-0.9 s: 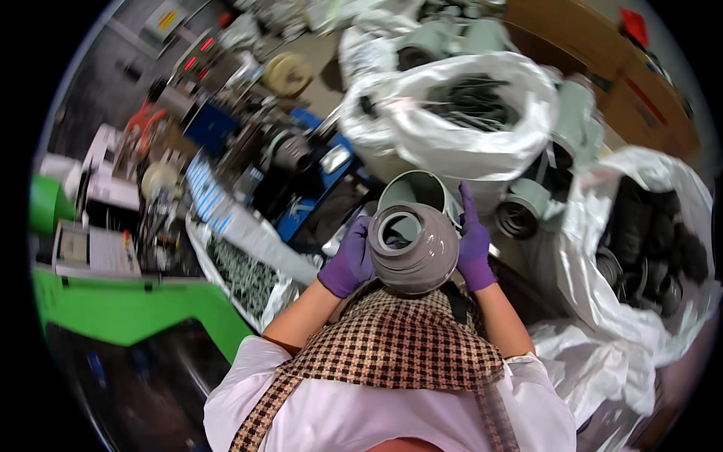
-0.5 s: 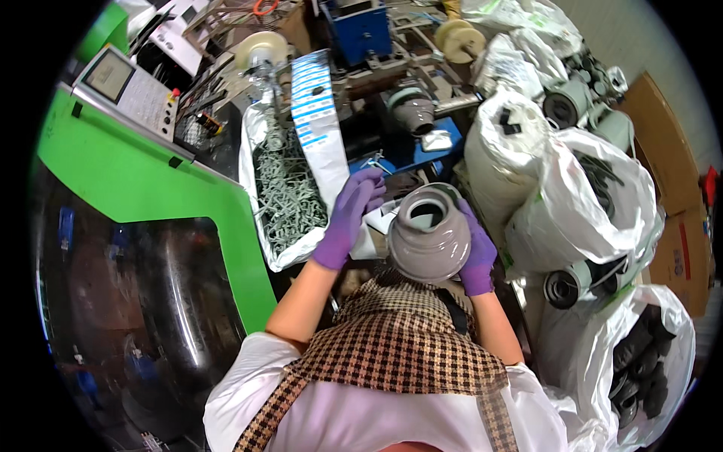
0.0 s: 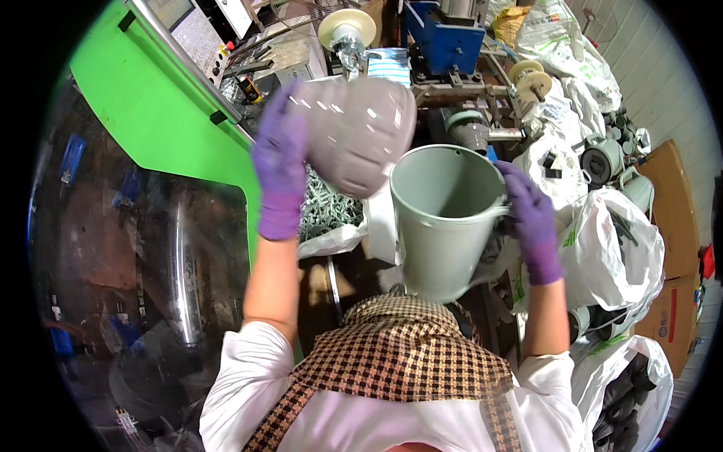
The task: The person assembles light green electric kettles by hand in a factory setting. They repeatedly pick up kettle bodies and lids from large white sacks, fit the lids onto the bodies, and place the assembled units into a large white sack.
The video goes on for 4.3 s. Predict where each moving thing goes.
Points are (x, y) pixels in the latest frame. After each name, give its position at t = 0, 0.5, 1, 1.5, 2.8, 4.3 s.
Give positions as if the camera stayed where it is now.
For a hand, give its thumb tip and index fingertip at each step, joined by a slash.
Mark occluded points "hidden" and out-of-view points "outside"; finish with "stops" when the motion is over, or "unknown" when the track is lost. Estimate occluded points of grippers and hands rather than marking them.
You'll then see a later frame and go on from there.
gray-mauve domed kettle top: (355, 133) (464, 162) (492, 193) (421, 192) (243, 235) (353, 249)
light green kettle body with handle: (445, 224) (461, 263) (496, 276) (436, 270) (298, 151) (417, 196)
small blue and white sticker: hidden hidden hidden hidden (384, 135) (436, 197)
left hand: (308, 121)/(308, 96) (477, 110)/(469, 98) (496, 150)/(495, 135) (429, 151)/(428, 136) (232, 276)/(229, 258) (335, 276)/(321, 251)
right hand: (507, 181)/(496, 168) (528, 170)/(498, 170) (533, 168)/(515, 150) (430, 166)/(421, 121) (389, 141)/(389, 130) (452, 196)/(444, 192)

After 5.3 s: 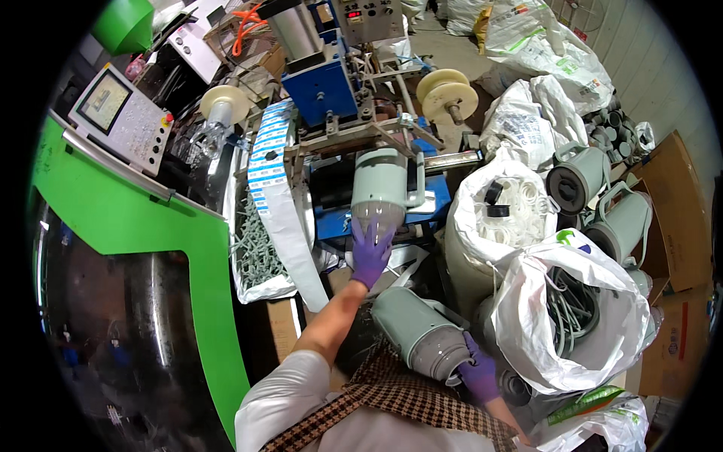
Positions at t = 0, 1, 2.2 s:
gray-mauve domed kettle top: (377, 220) (366, 241) hidden
light green kettle body with handle: (381, 179) (360, 214) hidden
light green kettle with gray top: (418, 332) (436, 319) (396, 302)
left hand: (389, 244)/(394, 227) (383, 358)/(396, 351) (414, 192)/(410, 195)
right hand: (461, 363)/(467, 334) (475, 215)/(476, 200) (586, 315)/(588, 294)

